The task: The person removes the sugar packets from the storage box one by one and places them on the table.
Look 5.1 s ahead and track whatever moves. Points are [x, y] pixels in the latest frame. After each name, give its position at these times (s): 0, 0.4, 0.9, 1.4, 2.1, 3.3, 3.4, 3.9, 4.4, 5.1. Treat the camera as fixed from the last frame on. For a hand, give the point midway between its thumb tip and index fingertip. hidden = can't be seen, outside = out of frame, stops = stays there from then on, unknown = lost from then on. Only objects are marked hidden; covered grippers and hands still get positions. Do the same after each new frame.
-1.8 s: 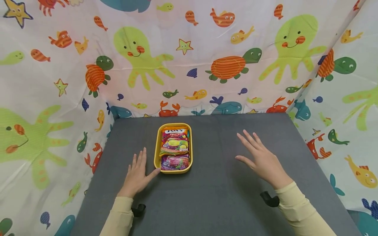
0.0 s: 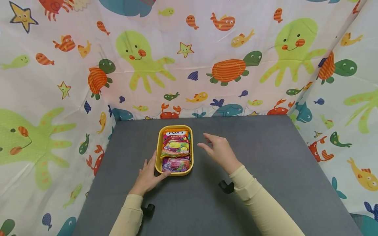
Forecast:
right hand: [202, 140] [194, 142] [187, 142] [184, 142] [178, 147] [182, 141] [183, 140] [179, 139] [181, 140] [183, 135]

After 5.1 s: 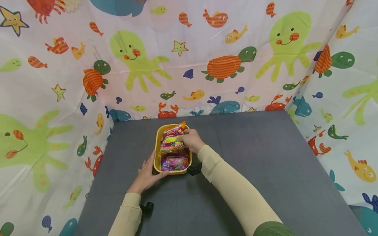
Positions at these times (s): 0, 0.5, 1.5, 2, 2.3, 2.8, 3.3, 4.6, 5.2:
orange Fox's Fruits candy packet: [172, 139] [174, 133] [188, 127] [198, 127] [203, 127] [209, 134] [211, 139] [211, 144] [212, 143]
right hand: [181, 134] [183, 129] [198, 123] [209, 122] [213, 124] [219, 129] [220, 135] [221, 141] [216, 134]

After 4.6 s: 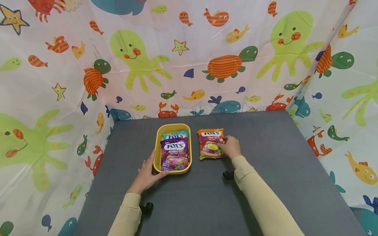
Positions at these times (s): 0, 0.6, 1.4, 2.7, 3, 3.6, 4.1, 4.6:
right hand: [222, 141] [216, 134] [191, 135] [178, 143] [180, 146] [178, 145] [177, 152] [177, 150]

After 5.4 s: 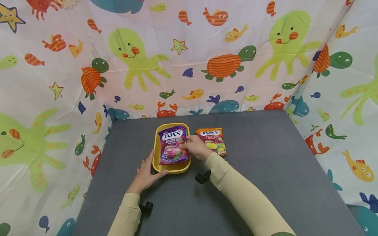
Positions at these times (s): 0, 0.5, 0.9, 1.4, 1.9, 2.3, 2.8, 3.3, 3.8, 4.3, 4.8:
purple Fox's Berries candy packet: [173, 145] [181, 138] [189, 135] [206, 129] [219, 129] [228, 132] [238, 135] [240, 139] stops
right hand: [184, 140] [189, 134] [197, 131] [215, 126] [227, 127] [236, 129] [246, 131] [248, 134] [249, 139] [249, 131] [234, 125]

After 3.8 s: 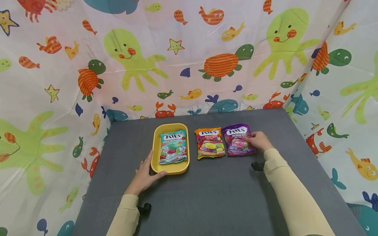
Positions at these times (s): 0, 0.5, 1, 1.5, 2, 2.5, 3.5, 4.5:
teal Fox's Mint candy packet: [173, 147] [173, 147] [173, 147] [173, 147] [173, 147] [169, 148] [169, 148] [165, 149]
right hand: [248, 138] [248, 130] [233, 124] [214, 122] [192, 126] [172, 138] [174, 149] [171, 144]

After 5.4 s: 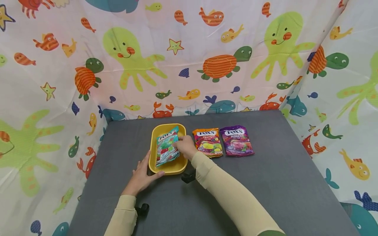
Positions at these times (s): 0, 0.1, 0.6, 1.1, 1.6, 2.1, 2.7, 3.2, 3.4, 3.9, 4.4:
teal Fox's Mint candy packet: [167, 146] [167, 146] [170, 141] [176, 137] [186, 137] [195, 143] [202, 153] [208, 162] [210, 166] [211, 172] [212, 174]
right hand: [176, 141] [176, 141] [180, 135] [186, 131] [196, 131] [205, 137] [213, 147] [218, 157] [219, 159] [221, 165] [222, 169]

